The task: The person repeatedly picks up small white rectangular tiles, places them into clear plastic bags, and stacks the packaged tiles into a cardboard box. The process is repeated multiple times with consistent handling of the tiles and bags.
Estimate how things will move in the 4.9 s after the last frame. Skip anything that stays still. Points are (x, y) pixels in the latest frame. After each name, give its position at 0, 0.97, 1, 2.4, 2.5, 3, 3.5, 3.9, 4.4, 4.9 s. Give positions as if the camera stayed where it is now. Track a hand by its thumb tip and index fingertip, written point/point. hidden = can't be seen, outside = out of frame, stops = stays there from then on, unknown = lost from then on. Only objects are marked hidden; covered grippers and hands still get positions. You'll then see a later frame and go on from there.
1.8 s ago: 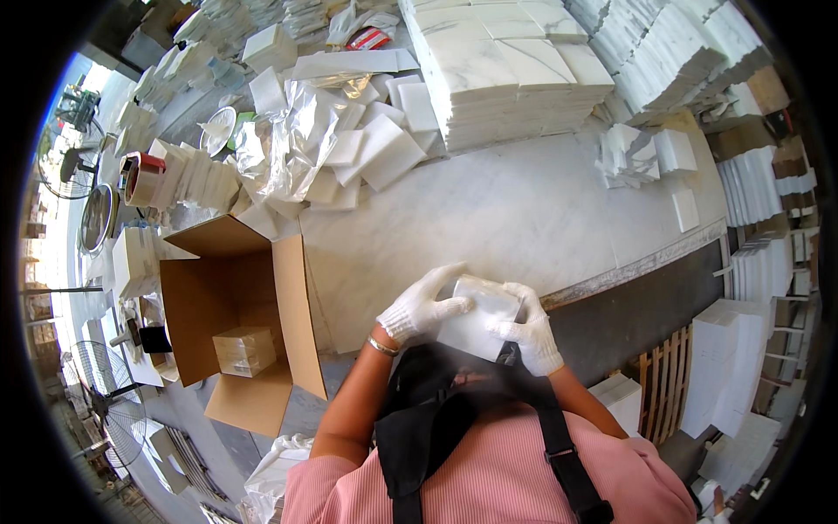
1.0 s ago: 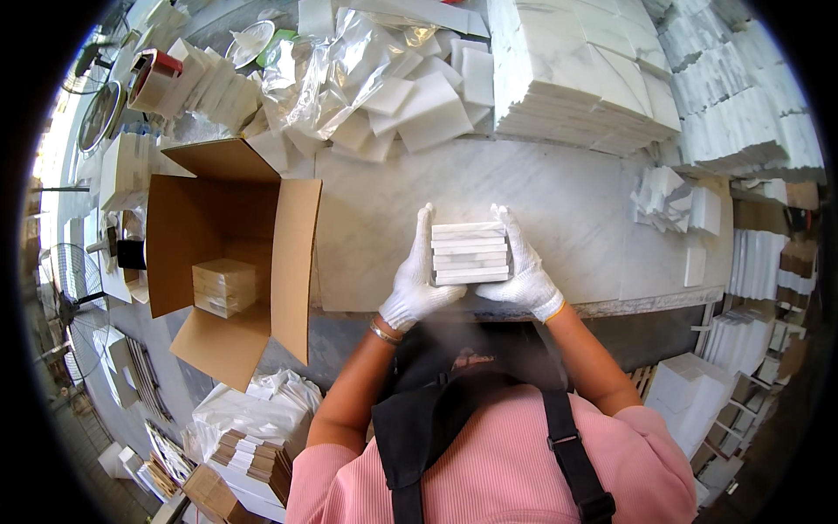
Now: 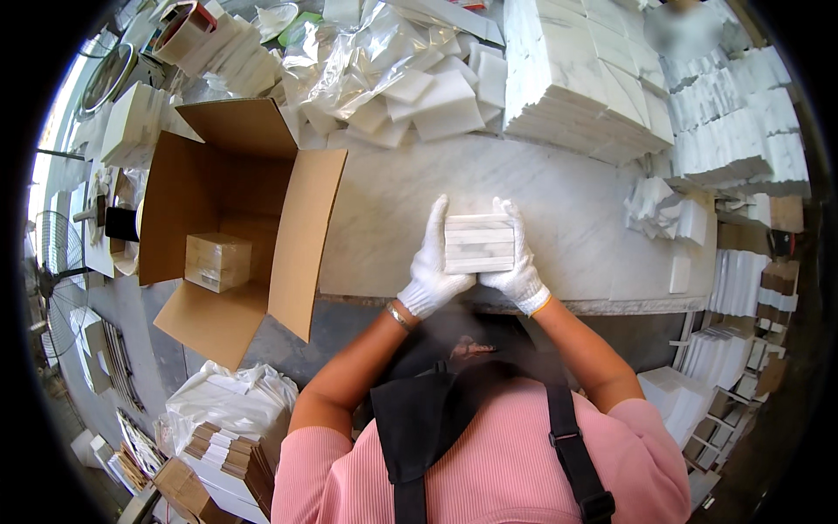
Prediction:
wrapped stack of white tiles: (479, 244) (467, 237) (465, 238) (225, 198) (226, 201) (212, 218) stops
long clear plastic film: (347, 59) (347, 59) (347, 59) (347, 59) (347, 59) (347, 59) (347, 59) (347, 59) (347, 59) (376, 65)
left hand: (473, 242)/(452, 204) (477, 263)/(456, 200) (476, 264)/(455, 200) (244, 329)/(243, 304) (241, 326)/(241, 299) (254, 324)/(256, 307) (196, 333)/(196, 314) (155, 334)/(177, 335) (377, 36)/(348, 21) (385, 32)/(356, 6)
right hand: (468, 267)/(498, 204) (482, 256)/(463, 198) (482, 255)/(463, 200) (246, 203)/(255, 146) (247, 207)/(253, 148) (225, 228)/(246, 169) (244, 183)/(255, 156) (480, 228)/(493, 193) (492, 249)/(502, 223) (495, 259)/(503, 236)

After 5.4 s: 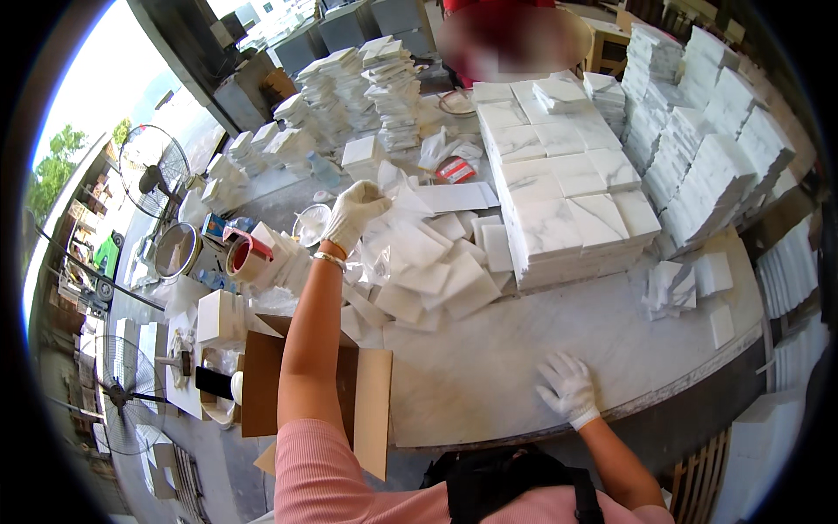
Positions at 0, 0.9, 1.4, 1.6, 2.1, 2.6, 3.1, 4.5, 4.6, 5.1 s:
clear plastic bag: hidden (442, 309) (453, 307) (457, 300) (475, 333) (469, 301) (607, 315) (700, 434) (702, 438) (710, 429)
long clear plastic film: (386, 236) (393, 308) (410, 308) (414, 303) (388, 308) (421, 282) (392, 235) (399, 301) stops
left hand: (389, 199)/(387, 197) (424, 301)/(456, 266) (441, 293)/(468, 258) (442, 280)/(453, 241) (484, 345)/(460, 321) (404, 254)/(413, 258) (221, 133)/(223, 135) (710, 425)/(731, 376) (709, 424)/(714, 405) (715, 416)/(722, 407)
right hand: (539, 389)/(543, 368) (471, 312)/(458, 306) (475, 316)/(471, 315) (474, 314)/(480, 315) (477, 309)/(486, 321) (532, 296)/(528, 306) (692, 360)/(683, 357) (720, 423)/(720, 417) (720, 430)/(719, 423) (728, 406)/(732, 405)

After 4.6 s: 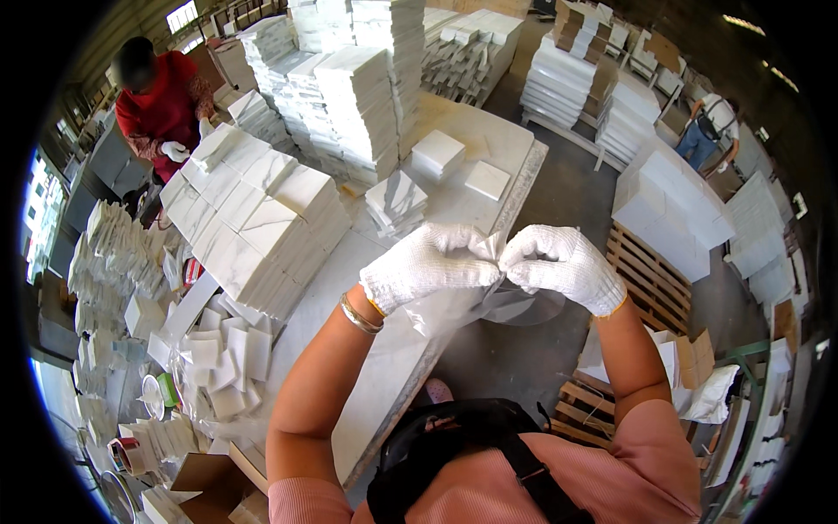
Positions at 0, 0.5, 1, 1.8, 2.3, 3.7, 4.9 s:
clear plastic bag: (504, 295) (508, 279) (525, 254) (540, 267) (516, 359) (400, 409) (337, 371)
left hand: (491, 280)/(492, 257) (498, 266)/(500, 251) (444, 298)/(445, 291) (428, 338)/(423, 325) (472, 423)/(473, 413) (424, 416)/(417, 409) (310, 373)/(314, 371)
right hand: (513, 272)/(507, 267) (503, 245)/(514, 238) (592, 206)/(590, 203) (660, 214)/(646, 187) (505, 320)/(497, 290) (354, 411)/(339, 394) (342, 353)/(336, 349)

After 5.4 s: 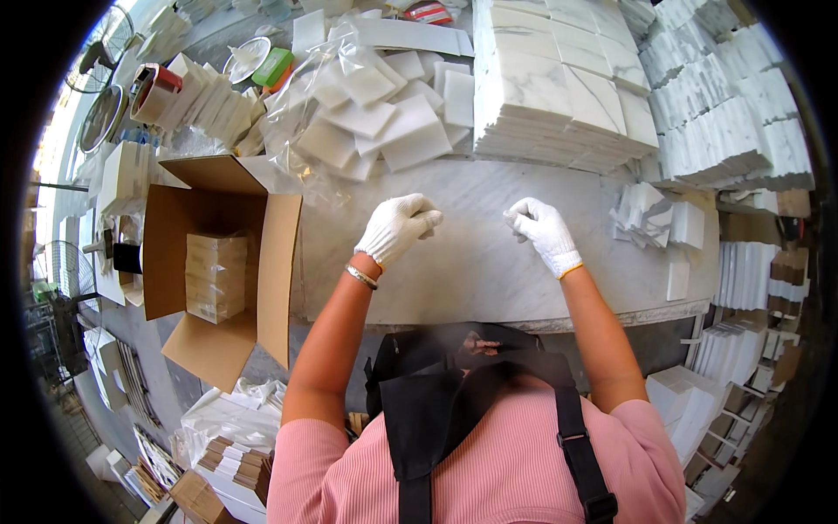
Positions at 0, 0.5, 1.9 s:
clear plastic bag: (469, 249) (462, 225) hidden
left hand: (436, 215)/(433, 219) (431, 190)/(423, 189) (435, 216)/(423, 208)
right hand: (504, 213)/(509, 222) (493, 192)/(509, 196) (595, 6)/outside

